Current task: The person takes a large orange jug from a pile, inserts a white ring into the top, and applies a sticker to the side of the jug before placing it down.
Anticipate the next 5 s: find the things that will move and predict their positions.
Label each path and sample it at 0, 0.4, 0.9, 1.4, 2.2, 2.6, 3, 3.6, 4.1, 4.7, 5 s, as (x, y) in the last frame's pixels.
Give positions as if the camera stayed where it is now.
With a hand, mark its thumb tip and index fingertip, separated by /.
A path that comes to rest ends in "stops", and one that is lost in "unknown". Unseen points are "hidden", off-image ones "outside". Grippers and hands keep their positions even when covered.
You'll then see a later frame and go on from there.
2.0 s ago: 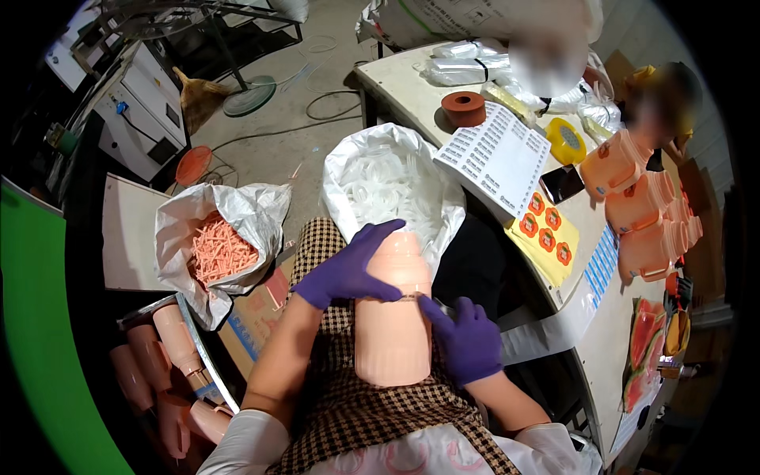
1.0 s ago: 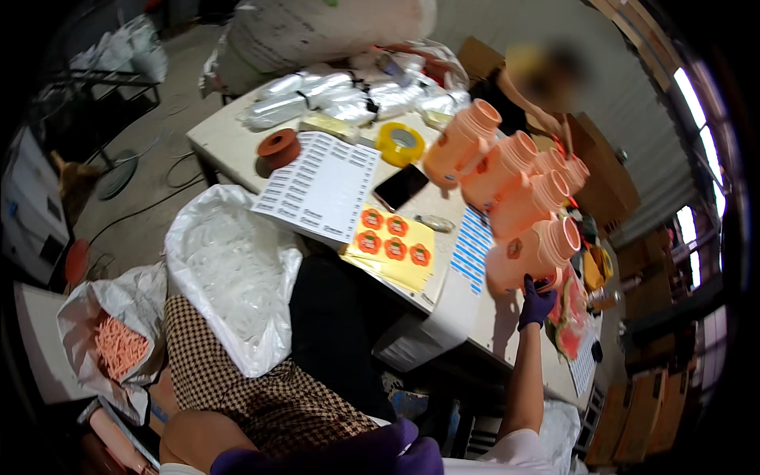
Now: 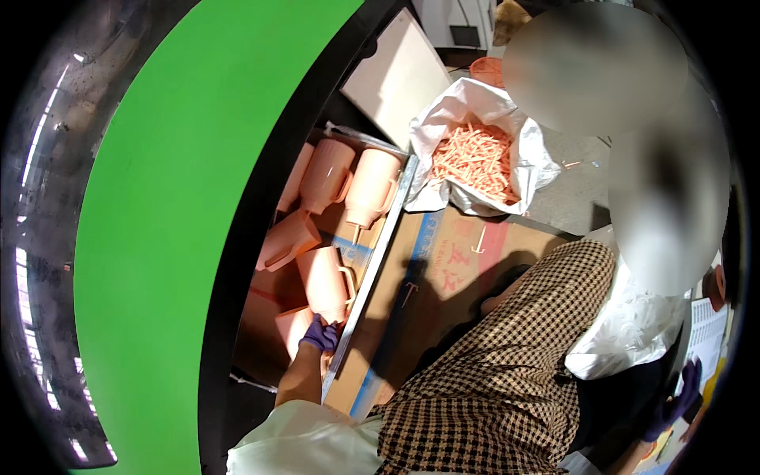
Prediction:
orange plastic jug: (324, 283) (307, 271) (561, 327) (581, 253) (564, 292) (575, 289) (551, 275) (582, 294) (559, 294) (611, 362) (595, 346)
translucent white ring: hidden hidden hidden hidden (576, 309) (572, 324) (547, 303) hidden hidden hidden hidden
left hand: (323, 311)/(322, 323) (296, 294)/(286, 292) (512, 355)/(532, 320) (517, 259)/(519, 194) (508, 317)/(537, 254) (536, 313)/(564, 261) (538, 322)/(577, 274) (538, 329)/(567, 293) (526, 325)/(569, 289) (532, 394)/(540, 424) (533, 372)/(533, 406)
right hand: (675, 381)/(691, 363) (622, 375)/(628, 358) (511, 351)/(506, 330) (526, 321)/(541, 285) (589, 321)/(603, 291) (559, 338)/(565, 331) (544, 317)/(543, 304) (530, 298)/(529, 291) (512, 304)/(516, 303) outside outside

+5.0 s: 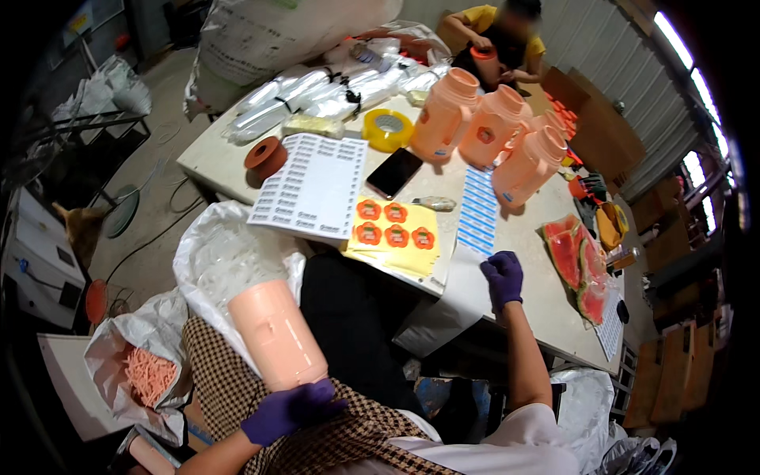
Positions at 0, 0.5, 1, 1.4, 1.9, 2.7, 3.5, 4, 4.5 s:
orange plastic jug: (279, 337) (288, 338) (279, 336) (227, 383) (274, 362) (274, 362) (274, 362) (274, 362) (267, 363)
small utility knife: (436, 203) (436, 203) (436, 203) (436, 203) (439, 204) (362, 239) (357, 235) (377, 187) (317, 322)
small blue sticker: hidden (284, 298) (289, 280) hidden hidden hidden hidden hidden hidden
left hand: (305, 394)/(338, 396) (320, 402)/(349, 396) (293, 405)/(326, 409) (183, 334)/(184, 339) (220, 306)/(225, 284) (335, 241)/(341, 228) (336, 242)/(343, 229) (274, 212)/(275, 168) (252, 303)/(259, 289)
right hand: (484, 268)/(491, 264) (276, 293)/(277, 288) (273, 278)/(277, 231) (340, 399)/(327, 381) (442, 211)/(438, 193) (361, 243)/(359, 237) (359, 243)/(357, 233) (379, 197)/(375, 183) (332, 343)/(306, 325)

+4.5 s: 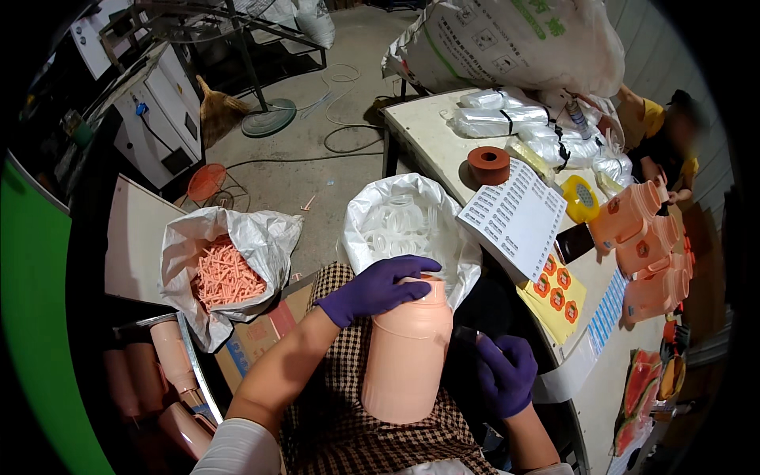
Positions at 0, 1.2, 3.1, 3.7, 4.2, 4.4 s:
orange plastic jug: (407, 350) (404, 366) (412, 334) stops
small utility knife: (477, 337) (431, 355) (610, 278) (441, 351) (458, 359) (559, 303)
orange flower sticker: hidden hidden (614, 259) (419, 332) (415, 335) (403, 329)
small printed label: (463, 331) (406, 346) hidden hidden hidden hidden
left hand: (427, 290)/(433, 279) (439, 290)/(415, 283) (528, 319)/(546, 307) (349, 322)/(360, 297) (425, 306)/(421, 270) (415, 264)/(411, 241)
right hand: (482, 362)/(477, 338) (437, 367)/(417, 349) (599, 285)/(602, 273) (428, 364)/(424, 344) (462, 380)/(459, 349) (553, 316)/(560, 300)

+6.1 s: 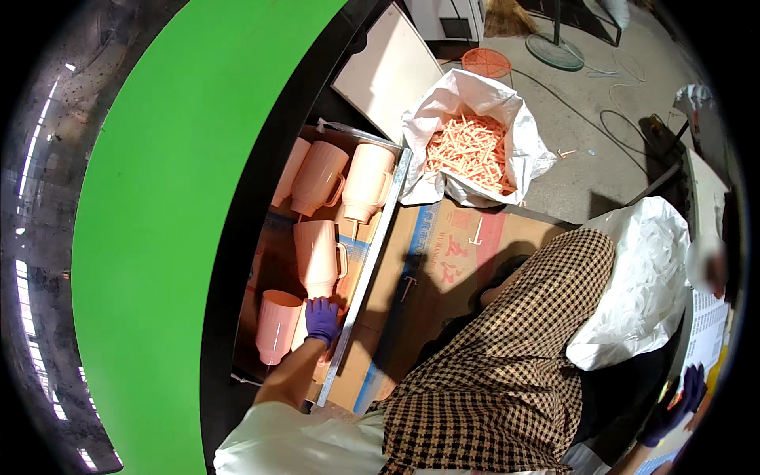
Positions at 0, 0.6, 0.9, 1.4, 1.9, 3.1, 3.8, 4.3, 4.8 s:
orange plastic jug: (311, 327) (429, 227) (504, 286) (524, 272) (528, 225) (514, 269) (509, 264) (569, 272) (576, 312)
translucent white ring: hidden hidden hidden hidden hidden (568, 314) (542, 290) hidden hidden
left hand: (338, 318)/(334, 304) (348, 189)/(365, 193) (458, 229)/(456, 215) (544, 309)/(550, 253) (547, 253)/(551, 207) (532, 299)/(546, 250) (542, 318)/(569, 259) (568, 339)/(598, 297) (531, 368)/(541, 386)
right hand: (682, 382)/(694, 369) (542, 364)/(592, 299) (548, 326)/(569, 290) (521, 347)/(545, 319) (532, 306)/(546, 262) (554, 325)/(564, 321) (532, 302)/(531, 290) (589, 381)/(593, 353) (629, 460)/(633, 460)

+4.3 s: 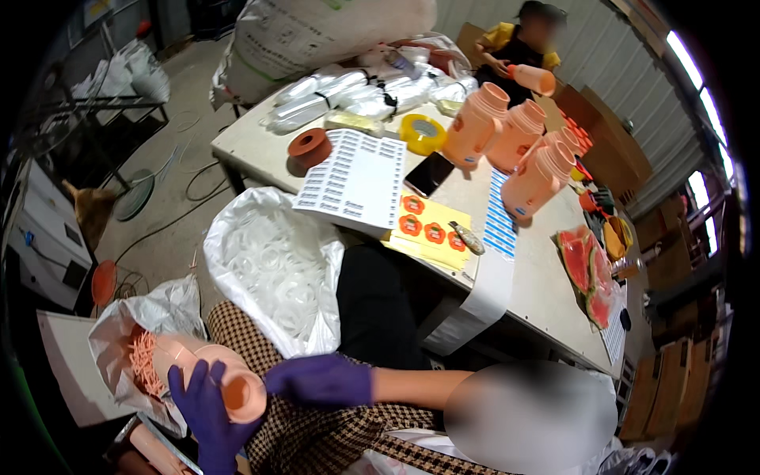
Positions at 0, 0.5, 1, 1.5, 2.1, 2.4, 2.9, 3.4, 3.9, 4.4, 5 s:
orange plastic jug: (211, 375) (289, 337) (301, 335) (309, 335) (259, 365) (314, 351) (314, 347) (314, 347) (314, 347) (312, 349) (286, 355)
small utility knife: (467, 237) (467, 237) (467, 237) (467, 237) (467, 237) (462, 238) (431, 228) (468, 184) (354, 347) (357, 350) (391, 333)
orange flower sticker: hidden hidden hidden hidden hidden hidden hidden hidden (318, 348) (314, 352) (272, 370)
small blue sticker: hidden hidden hidden (298, 296) (338, 372) hidden hidden hidden hidden hidden hidden
left hand: (259, 398)/(219, 371) (316, 403)/(339, 395) (323, 393)/(350, 387) (326, 399)/(356, 395) (178, 336)/(183, 317) (258, 301)/(263, 282) (411, 264)/(414, 241) (408, 269)/(419, 246) (232, 303)/(234, 278) (310, 339)/(282, 301) (255, 298)/(253, 289)
right hand: (295, 393)/(274, 381) (482, 252)/(485, 244) (489, 248)/(494, 244) (296, 291)/(298, 284) (347, 364)/(336, 349) (465, 238)/(477, 216) (429, 236)/(429, 221) (457, 191)/(450, 188) (348, 362)/(331, 348) (365, 368)/(344, 344) (356, 391)/(340, 383)

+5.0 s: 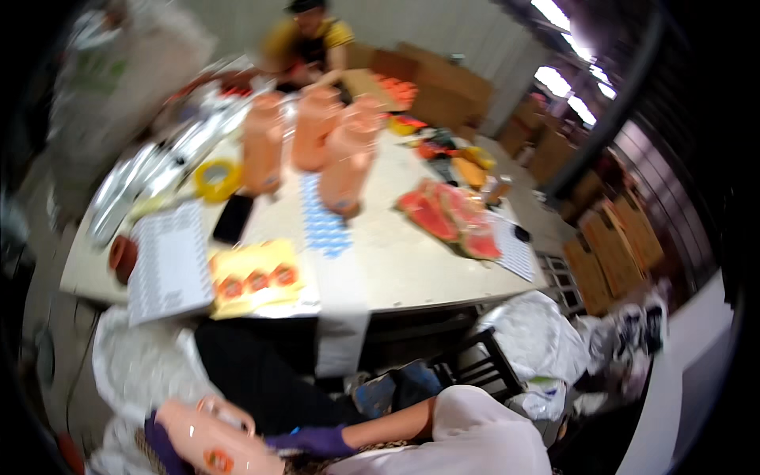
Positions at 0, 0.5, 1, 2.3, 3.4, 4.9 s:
small utility knife: (275, 390) (292, 364) (209, 297) (255, 419) (278, 280) hidden
orange flower sticker: (218, 460) (235, 436) hidden hidden hidden hidden
small printed label: hidden hidden (187, 296) (223, 436) (222, 451) hidden
left hand: (165, 405)/(161, 397) (164, 392)/(165, 403) (189, 357)/(176, 333) (188, 412)/(180, 390) (200, 434)/(161, 396) outside
right hand: (287, 448)/(273, 446) (283, 376)/(273, 344) (208, 303)/(205, 293) (259, 428)/(233, 434) (275, 279)/(255, 250) (232, 264)/(222, 241)

